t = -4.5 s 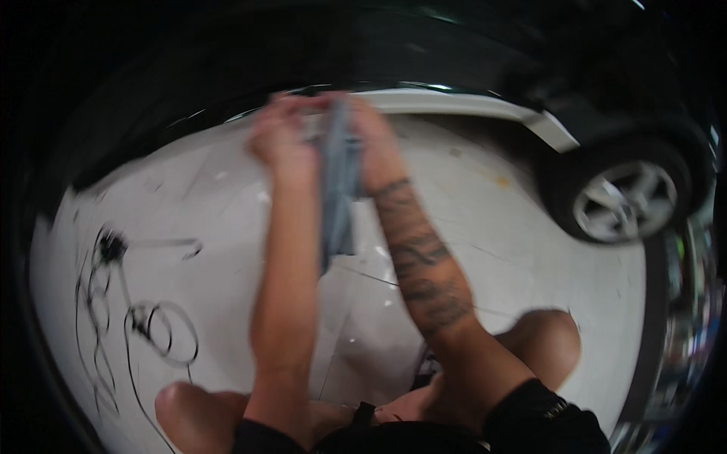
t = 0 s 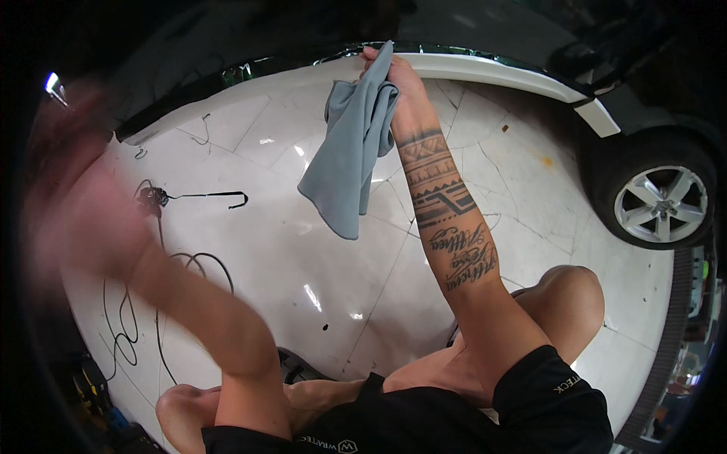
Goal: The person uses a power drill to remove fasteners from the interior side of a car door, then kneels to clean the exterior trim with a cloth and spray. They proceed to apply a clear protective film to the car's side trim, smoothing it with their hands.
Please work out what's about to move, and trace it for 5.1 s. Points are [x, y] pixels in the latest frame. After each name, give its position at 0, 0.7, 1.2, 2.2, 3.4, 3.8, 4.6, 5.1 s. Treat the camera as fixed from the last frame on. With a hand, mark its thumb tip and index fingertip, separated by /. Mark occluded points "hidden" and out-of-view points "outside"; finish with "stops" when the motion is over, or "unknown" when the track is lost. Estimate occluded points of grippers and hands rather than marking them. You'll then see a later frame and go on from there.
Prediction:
gray-blue microfiber cloth: [350, 145] [380, 142] [367, 123] [399, 120] [419, 147] [395, 128] [443, 130] [449, 111]
glossy dark green film strip: [346, 52] [314, 56] [299, 58] [316, 51] [354, 50] [345, 47] stops
right hand: [371, 46]/[369, 54] [361, 46]/[358, 55] [363, 43]/[344, 55] [387, 33]/[376, 46] [412, 41]/[398, 63] [409, 43]/[395, 54] [440, 41]/[425, 48] [453, 44]/[421, 57]

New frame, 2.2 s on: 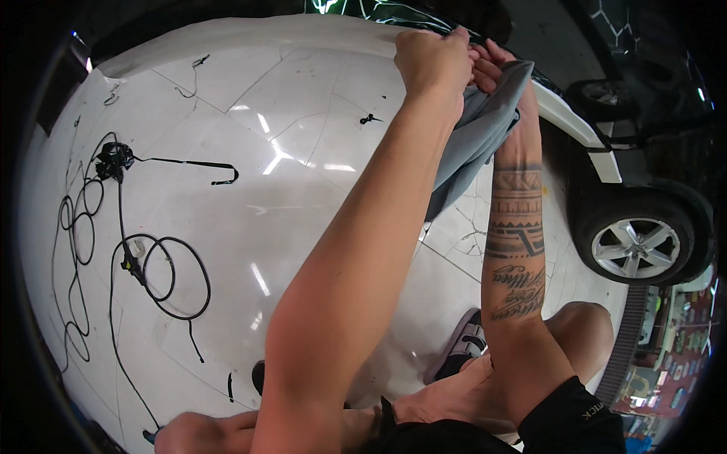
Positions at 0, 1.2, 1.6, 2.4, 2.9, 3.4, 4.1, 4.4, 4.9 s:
gray-blue microfiber cloth: [477, 134] [483, 167] [464, 139] [499, 152] [514, 136] [527, 113] [477, 137] [490, 152] [516, 169]
glossy dark green film strip: [420, 19] [450, 37] [444, 29] [449, 34] [451, 32] [458, 39] [458, 39] [458, 37] [451, 39]
left hand: [466, 29]/[469, 42] [487, 43]/[477, 50] [485, 39]/[484, 47] [507, 51]/[502, 57] [507, 50]/[500, 54] [502, 50]/[494, 53] [478, 48]/[475, 49] [498, 90]/[493, 91] [530, 132]/[522, 127]
right hand: [496, 37]/[480, 45] [513, 56]/[489, 71] [508, 56]/[489, 60] [527, 64]/[509, 65] [539, 73]/[508, 73] [593, 77]/[577, 73] [533, 68]/[514, 71] [536, 78]/[511, 81] [539, 129]/[532, 126]

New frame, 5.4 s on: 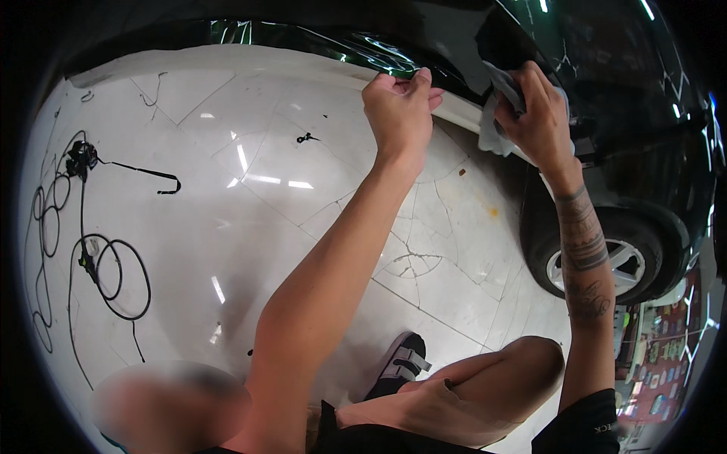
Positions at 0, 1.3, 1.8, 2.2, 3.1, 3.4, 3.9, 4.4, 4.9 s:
gray-blue microfiber cloth: [500, 111] [452, 142] [454, 108] [433, 134] [400, 134] [399, 134] [400, 107] [357, 116] [344, 243]
glossy dark green film strip: [369, 51] [367, 52] [340, 43] [341, 38] [305, 30] [300, 30] [301, 30] [297, 32] [316, 41]
left hand: [429, 68]/[427, 79] [419, 68]/[426, 79] [362, 47]/[362, 59] [370, 52]/[368, 54] [305, 35]/[310, 40] [298, 35]/[302, 41] [289, 34]/[300, 39] [294, 42]/[305, 41] [226, 29]/[237, 39]
right hand: [500, 102]/[503, 72] [446, 99]/[452, 84] [472, 66]/[473, 41] [424, 91]/[425, 71] [399, 76]/[400, 54] [396, 78]/[400, 55] [404, 62]/[417, 37] [351, 61]/[347, 35] [339, 210]/[334, 200]

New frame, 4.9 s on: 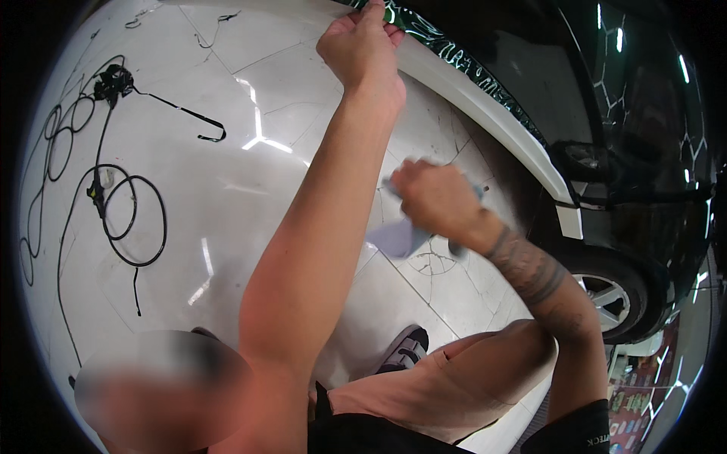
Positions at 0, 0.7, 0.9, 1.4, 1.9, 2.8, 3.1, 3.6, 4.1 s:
gray-blue microfiber cloth: [407, 227] [423, 291] [426, 244] [426, 78] [413, 83] [393, 79] [384, 73] [426, 160] [399, 215]
glossy dark green film strip: [437, 43] [460, 52] [440, 43] outside outside outside outside [390, 8] [430, 33]
left hand: outside/[378, 11] [412, 10]/[408, 14] [403, 18]/[389, 21] outside outside outside outside outside outside
right hand: [409, 196]/[407, 186] [402, 267]/[402, 262] [426, 201]/[419, 176] [443, 32]/[448, 10] [432, 34]/[439, 15] outside outside [458, 101]/[465, 81] [412, 176]/[414, 159]

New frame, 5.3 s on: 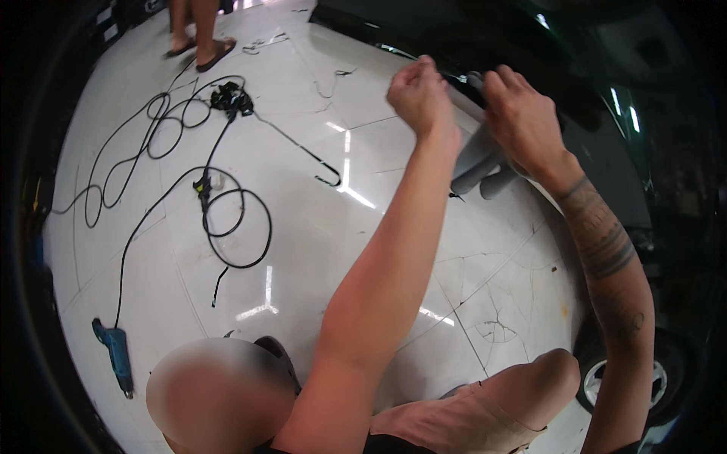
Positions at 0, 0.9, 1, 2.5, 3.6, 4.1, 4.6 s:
gray-blue microfiber cloth: [479, 153] [463, 147] [466, 151] [305, 211] [184, 195] stops
glossy dark green film strip: [460, 83] [421, 78] [429, 83] [550, 135] [490, 103] [484, 95] [482, 85]
glossy dark car door: [534, 57] [534, 57] [534, 57] [534, 57] [519, 17] outside [503, 6]
left hand: [425, 58]/[425, 61] [416, 74]/[428, 71] [416, 76]/[427, 74] [445, 265]/[387, 252] [331, 130]/[335, 129] [424, 66]/[420, 80] [408, 68]/[405, 74]
right hand: [492, 104]/[491, 89] [438, 64]/[436, 55] [445, 68]/[445, 60] [525, 433]/[519, 410] [454, 90]/[441, 95] [453, 95]/[444, 94] [445, 85]/[427, 88]

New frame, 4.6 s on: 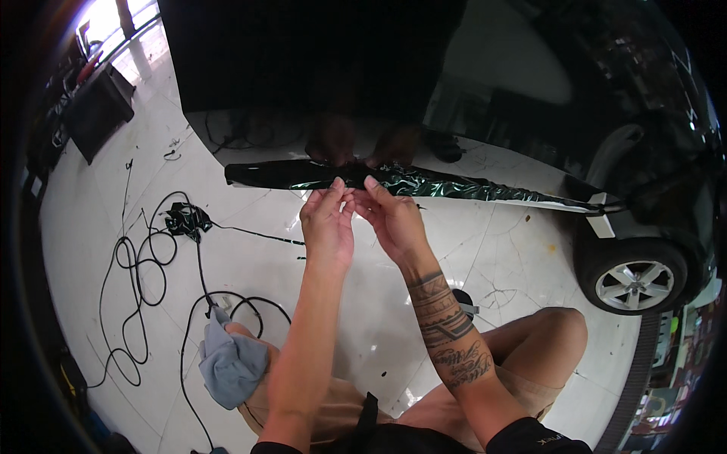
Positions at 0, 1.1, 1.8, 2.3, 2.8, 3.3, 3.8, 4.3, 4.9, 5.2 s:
glossy dark green film strip: [409, 183] [380, 185] [393, 181] [396, 184] [375, 191] [376, 188] [375, 187] [381, 190] [381, 186] [388, 183]
glossy dark car door: [403, 79] [384, 125] [393, 54] stops
left hand: [336, 181]/[336, 187] [311, 177]/[325, 188] [321, 170]/[325, 173] [315, 172]/[331, 180] [245, 165]/[264, 183] [243, 171]/[251, 178] [229, 175]/[248, 178] [254, 166]/[259, 185] [248, 173]/[263, 185] [244, 167]/[248, 178]
right hand: [374, 180]/[360, 188] [389, 196]/[360, 204] [377, 171]/[369, 197] [385, 173]/[350, 204] [277, 165]/[268, 204] [282, 167]/[274, 186] [272, 168]/[262, 183] [280, 170]/[275, 187] [280, 174]/[272, 193] [280, 171]/[268, 184]

